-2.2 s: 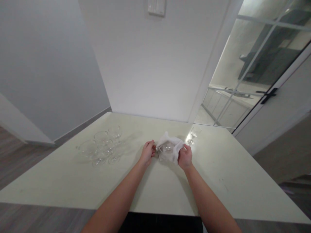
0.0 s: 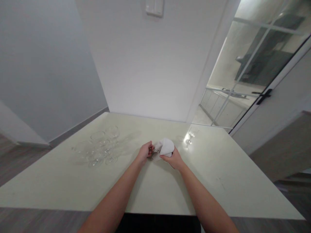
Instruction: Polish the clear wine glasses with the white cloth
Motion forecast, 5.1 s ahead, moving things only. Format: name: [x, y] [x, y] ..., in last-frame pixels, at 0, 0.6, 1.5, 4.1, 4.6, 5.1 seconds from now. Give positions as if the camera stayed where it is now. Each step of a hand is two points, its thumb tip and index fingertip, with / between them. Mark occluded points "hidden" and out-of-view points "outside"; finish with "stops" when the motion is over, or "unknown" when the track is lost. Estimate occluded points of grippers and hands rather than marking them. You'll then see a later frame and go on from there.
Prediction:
white cloth: [166, 148] [166, 153] [166, 164] [165, 166] [167, 160] [169, 154]
clear wine glass: [161, 150] [163, 150] [163, 154] [162, 154] [163, 154] [172, 144]
left hand: [152, 141]/[153, 149] [152, 141]/[152, 148] [152, 142]/[152, 150] [151, 139]/[151, 148] [152, 140]/[152, 148] [165, 149]/[165, 151]
right hand: [161, 156]/[165, 143] [177, 142]/[170, 143] [163, 155]/[161, 155] [163, 155]/[161, 159] unknown

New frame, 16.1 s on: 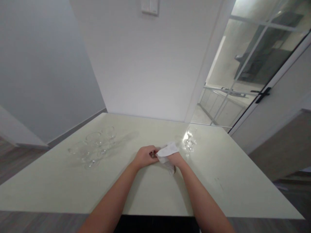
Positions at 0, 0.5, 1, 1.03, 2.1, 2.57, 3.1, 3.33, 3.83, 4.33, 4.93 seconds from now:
white cloth: [167, 153] [168, 155] [165, 158] [163, 160] [165, 155] [162, 157] [165, 165] [164, 164] [164, 166] [163, 166] hidden
clear wine glass: [159, 154] [161, 152] [159, 154] [158, 156] [157, 152] [159, 149] [163, 155] [162, 154] [162, 155] [162, 154] [166, 145]
left hand: [160, 158]/[159, 156] [160, 155]/[159, 152] [152, 142]/[154, 150] [152, 142]/[154, 151] [151, 141]/[149, 150] [148, 140]/[148, 149] [149, 142]/[150, 154] [149, 142]/[150, 153] [147, 140]/[148, 152] [147, 140]/[148, 151] [155, 143]/[154, 151]
right hand: [163, 156]/[161, 154] [164, 155]/[163, 152] [160, 157]/[161, 158] [159, 158]/[160, 159] [164, 153]/[163, 148] [170, 144]/[164, 146] [162, 160]/[162, 159] [164, 154]/[163, 156] [161, 160]/[162, 158] [161, 157]/[160, 157] unknown

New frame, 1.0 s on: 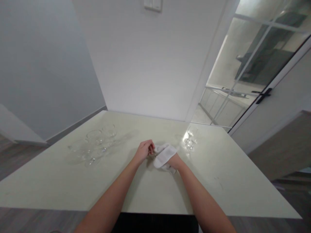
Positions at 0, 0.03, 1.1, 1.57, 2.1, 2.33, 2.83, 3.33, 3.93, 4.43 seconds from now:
white cloth: [165, 157] [163, 158] [165, 154] [162, 156] [165, 163] [164, 163] [164, 164] [163, 164] hidden hidden
clear wine glass: [159, 153] [158, 155] [157, 150] [159, 147] [163, 154] [162, 152] [162, 153] [163, 152] [166, 144] [159, 148]
left hand: [152, 140]/[154, 149] [152, 140]/[154, 149] [151, 139]/[149, 148] [148, 138]/[148, 147] [150, 140]/[150, 152] [149, 140]/[150, 152] [148, 138]/[149, 150] [148, 138]/[149, 150] [155, 142]/[154, 150] [162, 148]/[158, 141]
right hand: [160, 155]/[161, 156] [159, 156]/[159, 157] [164, 151]/[163, 147] [170, 143]/[164, 145] [162, 159]/[162, 157] [164, 152]/[163, 155] [161, 158]/[162, 157] [161, 155]/[160, 155] unknown

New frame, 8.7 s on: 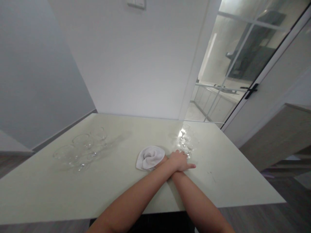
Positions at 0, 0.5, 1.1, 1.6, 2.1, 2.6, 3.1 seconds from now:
white cloth: hidden hidden [152, 159] [153, 159] [152, 159] [161, 153] [166, 160]
clear wine glass: [100, 135] [100, 135] [100, 135] [100, 135] [125, 131] [155, 148] [159, 153]

